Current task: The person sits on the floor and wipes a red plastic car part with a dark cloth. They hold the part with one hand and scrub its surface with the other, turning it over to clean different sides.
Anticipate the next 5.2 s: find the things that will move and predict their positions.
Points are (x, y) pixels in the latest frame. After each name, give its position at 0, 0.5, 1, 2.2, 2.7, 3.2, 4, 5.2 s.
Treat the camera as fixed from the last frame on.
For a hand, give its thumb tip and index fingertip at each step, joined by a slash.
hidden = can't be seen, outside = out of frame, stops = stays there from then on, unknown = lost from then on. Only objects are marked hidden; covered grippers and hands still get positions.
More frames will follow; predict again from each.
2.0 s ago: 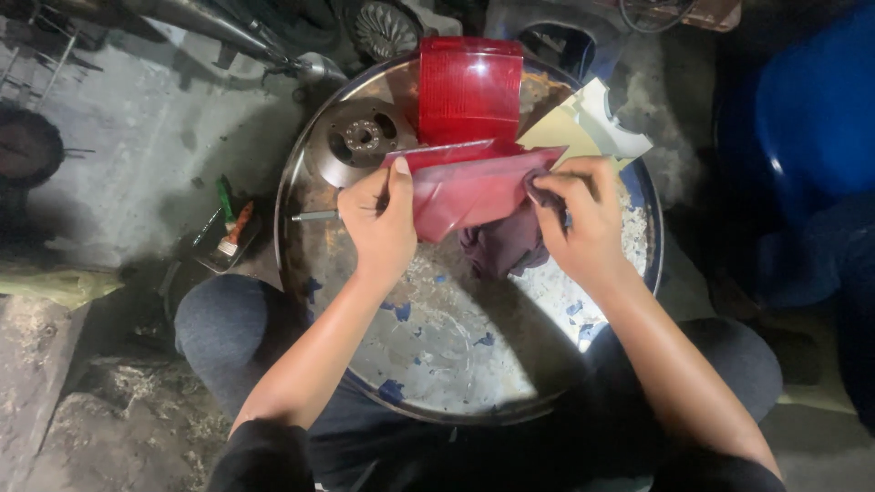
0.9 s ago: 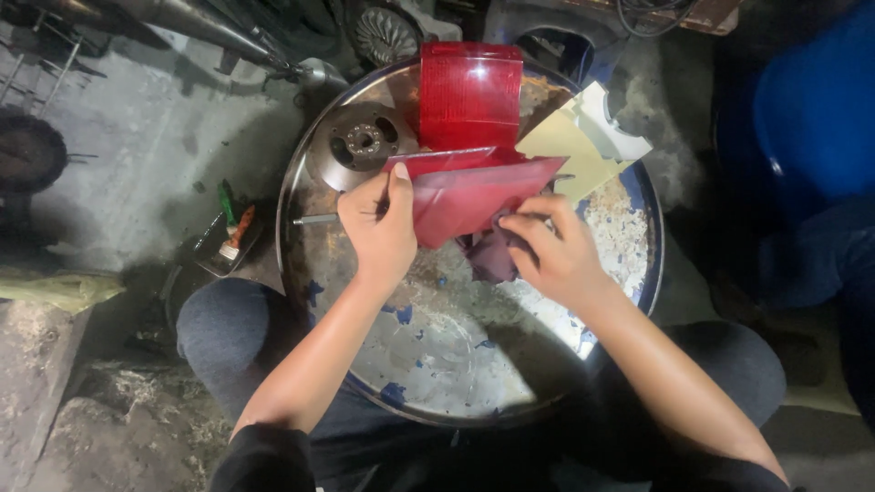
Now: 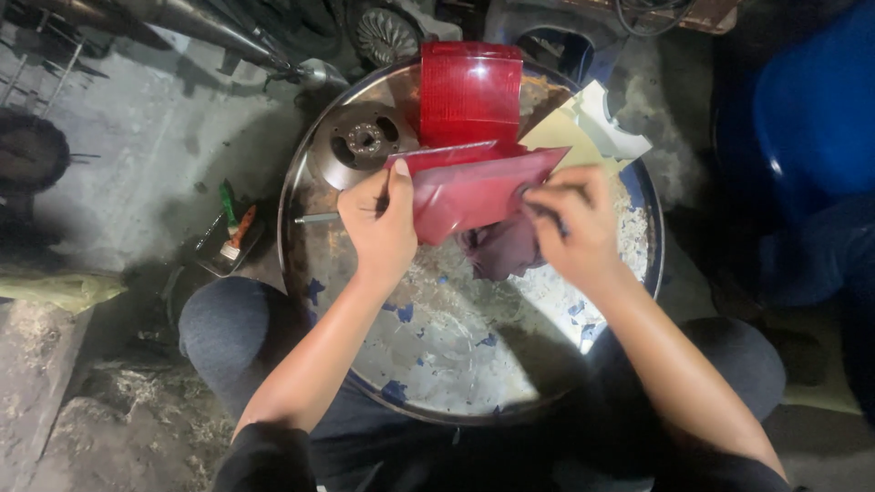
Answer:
right hand: (537, 202)/(527, 192) (555, 179)/(547, 176) (543, 187)/(543, 180) (536, 191)/(536, 184) (534, 192)/(533, 185) (514, 213)/(521, 196) stops

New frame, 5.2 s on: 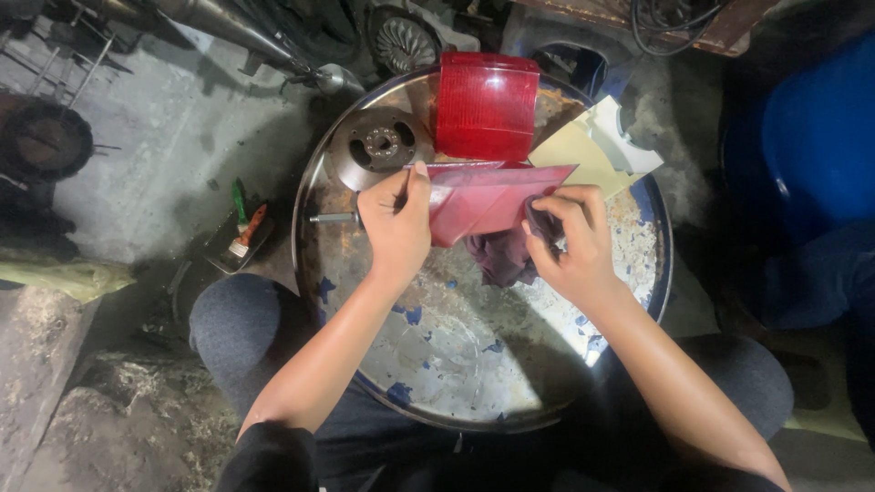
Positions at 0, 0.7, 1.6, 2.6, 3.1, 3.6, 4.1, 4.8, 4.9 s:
red plastic cover panel: (483, 200) (483, 200) (494, 158) (486, 171) (489, 179) (480, 185) stops
dark purple cloth: (509, 251) (509, 251) (549, 216) (547, 232) (550, 223) (532, 234) (530, 239) stops
left hand: (417, 167)/(417, 216) (415, 167)/(417, 216) (412, 125)/(426, 161) (414, 119)/(418, 133) (439, 88)/(447, 129) (445, 130)/(445, 148) (421, 141)/(430, 159) (424, 138)/(433, 153) (420, 145)/(427, 158)
right hand: (530, 216)/(538, 203) (528, 217)/(537, 202) (585, 135)/(590, 125) (580, 149)/(572, 117) (551, 186)/(560, 128) (517, 196)/(539, 135) (540, 184)/(535, 144) (540, 180)/(535, 145) (536, 186)/(535, 146)

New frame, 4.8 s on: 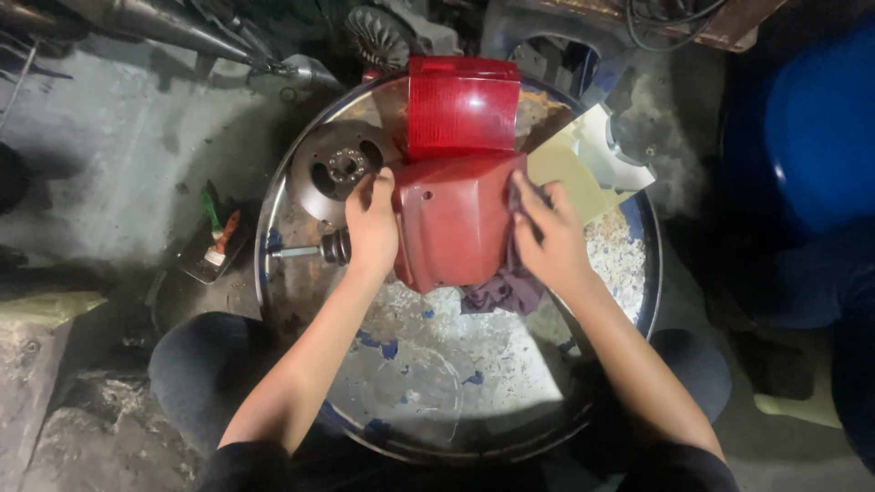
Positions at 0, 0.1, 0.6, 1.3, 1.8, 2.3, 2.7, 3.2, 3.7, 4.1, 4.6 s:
dark purple cloth: (509, 282) (507, 283) (501, 287) (502, 288) (507, 287) (494, 293) (495, 293) (497, 293) (501, 291) (499, 291) (492, 295)
right hand: (519, 212)/(512, 177) (514, 219)/(511, 180) (502, 243)/(488, 218) (507, 225)/(495, 200) (509, 211)/(517, 199) (482, 246)/(486, 240) (491, 211)/(492, 216) (495, 218)/(500, 223) (505, 209)/(510, 219) (507, 207)/(516, 217) (493, 226)/(498, 228)

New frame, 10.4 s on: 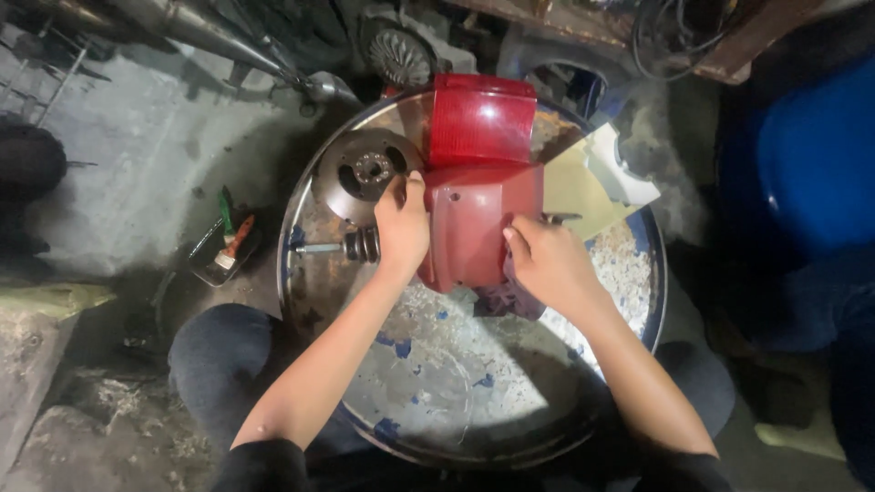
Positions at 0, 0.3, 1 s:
right hand: (510, 235)/(519, 242) (507, 245)/(517, 251) (509, 201)/(513, 208)

